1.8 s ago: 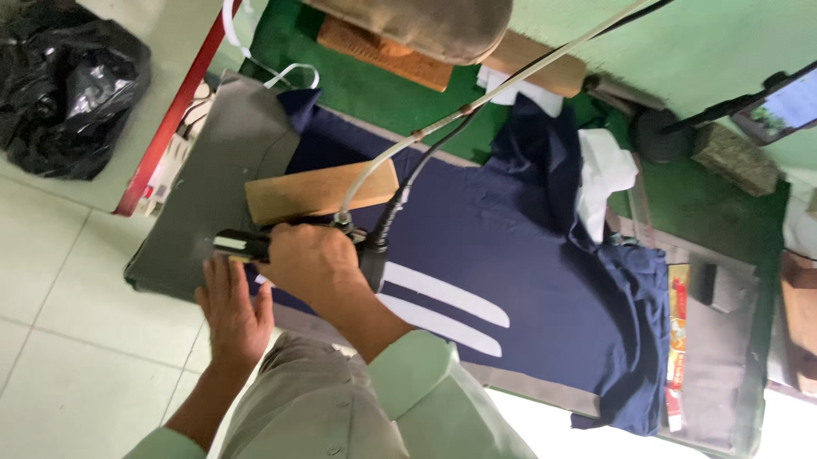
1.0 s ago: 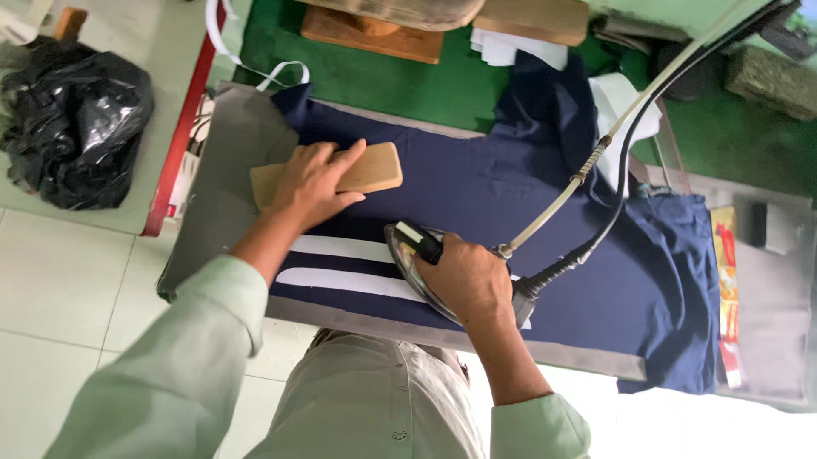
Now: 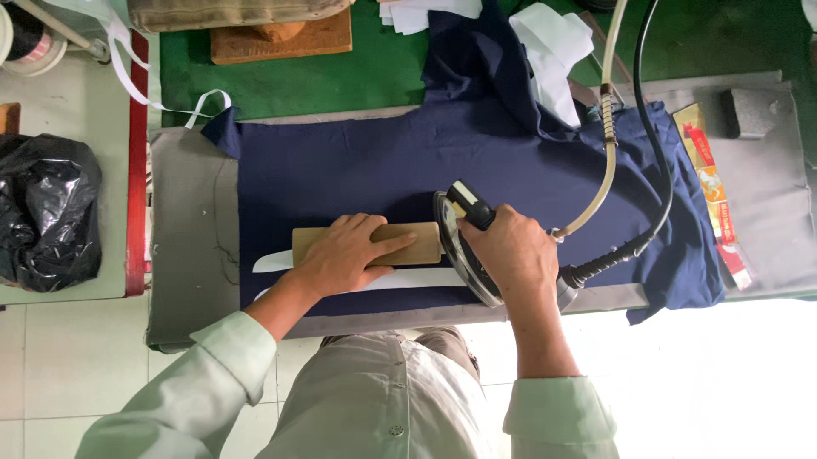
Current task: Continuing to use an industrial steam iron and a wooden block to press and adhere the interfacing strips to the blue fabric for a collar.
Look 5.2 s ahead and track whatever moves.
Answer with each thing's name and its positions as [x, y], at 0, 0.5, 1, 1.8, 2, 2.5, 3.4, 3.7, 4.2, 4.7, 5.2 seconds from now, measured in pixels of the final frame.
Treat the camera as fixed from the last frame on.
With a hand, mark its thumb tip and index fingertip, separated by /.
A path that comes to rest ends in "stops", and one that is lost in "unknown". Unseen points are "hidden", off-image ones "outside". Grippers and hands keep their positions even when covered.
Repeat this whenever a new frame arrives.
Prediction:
steam iron with black handle: [498, 252] [520, 262] [517, 252] [492, 228] [476, 234] [465, 236] stops
light wooden pressing block: [366, 245] [381, 245] [368, 249] [312, 251] stops
left hand: [393, 269]/[413, 237] [410, 269]/[430, 234] [401, 268]/[413, 231] [349, 259]/[349, 220] [347, 253]/[344, 213] [350, 251]/[342, 211] stops
right hand: [464, 226]/[494, 229] [486, 232]/[519, 245] [479, 235]/[511, 235] [457, 252]/[477, 229] [440, 255]/[459, 233] [436, 252]/[451, 229] [436, 253]/[453, 233] [435, 253]/[450, 232] stops

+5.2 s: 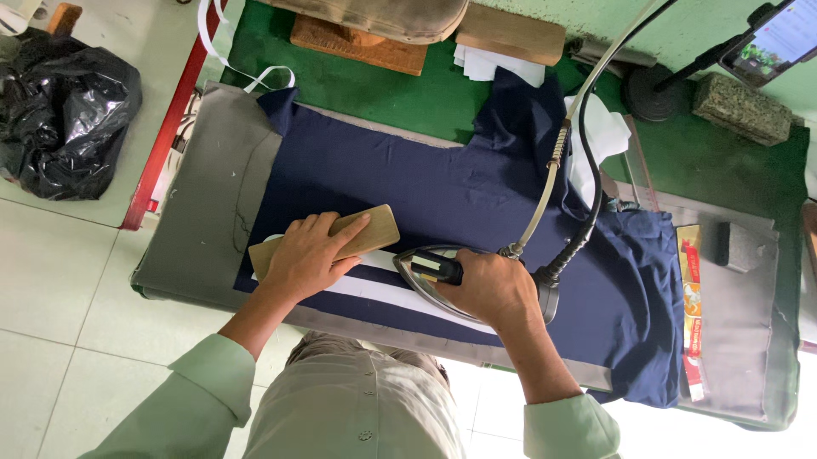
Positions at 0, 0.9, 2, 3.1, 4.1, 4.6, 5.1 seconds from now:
steam iron with black handle: [475, 283] [463, 279] [415, 265] [321, 250] [315, 245] stops
light wooden pressing block: [324, 242] [324, 178] [322, 171] stops
left hand: [358, 260]/[366, 217] [360, 204]/[373, 188] [286, 262]/[282, 249] [252, 262]/[252, 246] [279, 279]/[245, 253] stops
right hand: [443, 290]/[460, 269] [428, 291]/[450, 271] [376, 279]/[398, 258] [275, 266]/[309, 241] [268, 256]/[300, 236] stops

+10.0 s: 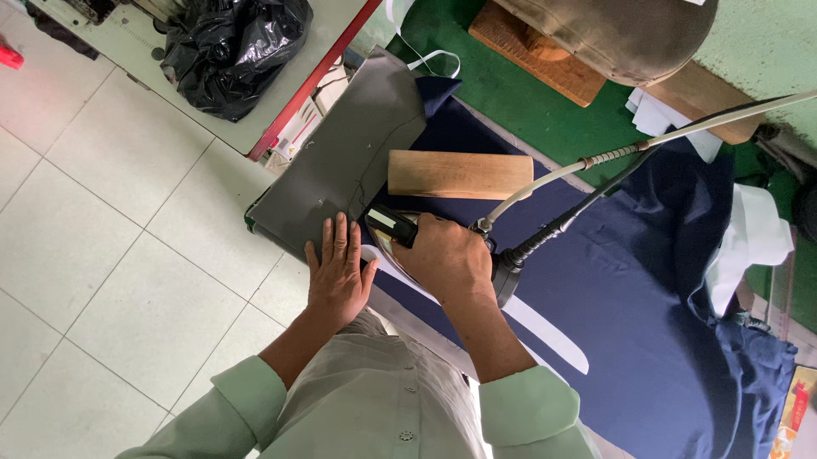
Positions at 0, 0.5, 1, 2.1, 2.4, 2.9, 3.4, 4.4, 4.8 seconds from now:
steam iron with black handle: [442, 252] [441, 252] [442, 251] [442, 253] [442, 252] [542, 321] [584, 364] [613, 384] [606, 356]
light wooden pressing block: [461, 175] [461, 175] [461, 175] [461, 175] [461, 175] [462, 171] [461, 256] [432, 278] [425, 255]
left hand: [378, 262]/[356, 225] [378, 261]/[357, 225] [377, 260]/[356, 225] [377, 260]/[357, 224] [372, 252]/[356, 219] [479, 204]/[509, 160] [479, 296]/[498, 277] [473, 296]/[483, 265] [464, 274]/[477, 240]
right hand: [399, 248]/[424, 235] [398, 248]/[424, 235] [396, 248]/[424, 236] [398, 247]/[425, 238] [401, 243]/[427, 238] [506, 291]/[530, 299] [563, 320]/[578, 338] [579, 364]/[591, 364] [562, 343]/[583, 333]

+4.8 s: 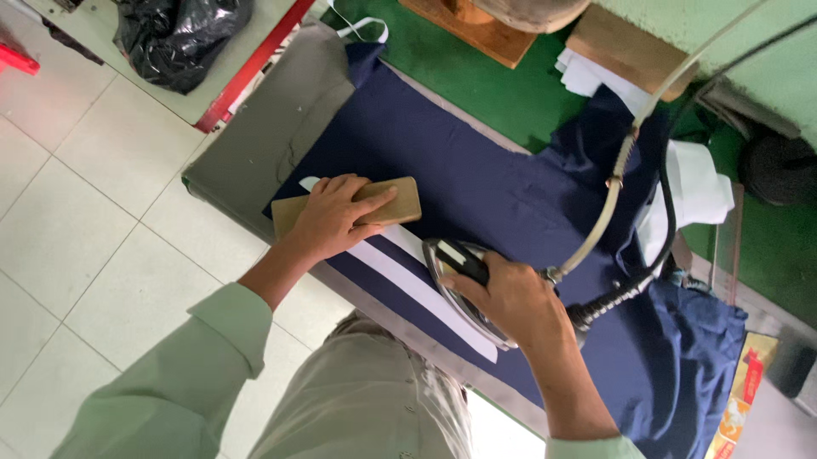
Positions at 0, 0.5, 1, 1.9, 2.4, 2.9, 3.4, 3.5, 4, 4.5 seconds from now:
steam iron with black handle: [498, 293] [473, 274] [438, 248] [498, 313] [515, 327] [508, 323] [485, 301] [481, 296] [445, 266] [429, 253]
light wooden pressing block: [346, 209] [350, 179] stops
left hand: [383, 227]/[394, 193] [379, 201]/[396, 176] [390, 312]/[394, 298] [517, 410]/[519, 377] [471, 370]/[466, 343] [404, 243]/[415, 233] [404, 231]/[411, 232] [392, 236]/[399, 230] [396, 291]/[360, 257] [398, 291]/[362, 256]
right hand: [448, 277]/[483, 276] [430, 273]/[469, 268] [388, 255]/[427, 238] [446, 303]/[484, 289] [469, 316]/[503, 298] [463, 309]/[503, 304] [443, 286]/[482, 283] [439, 282]/[478, 279] [401, 252]/[444, 251] [384, 239]/[427, 238]

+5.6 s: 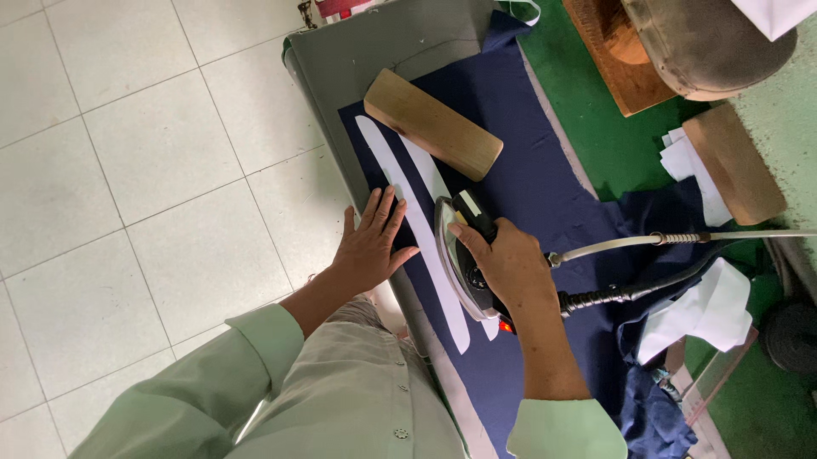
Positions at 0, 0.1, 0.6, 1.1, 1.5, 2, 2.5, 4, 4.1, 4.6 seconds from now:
steam iron with black handle: [485, 260] [486, 262] [488, 270] [491, 274] stops
right hand: [457, 221]/[487, 246] [460, 222]/[488, 248] [462, 233]/[490, 257] [466, 235]/[492, 259] stops

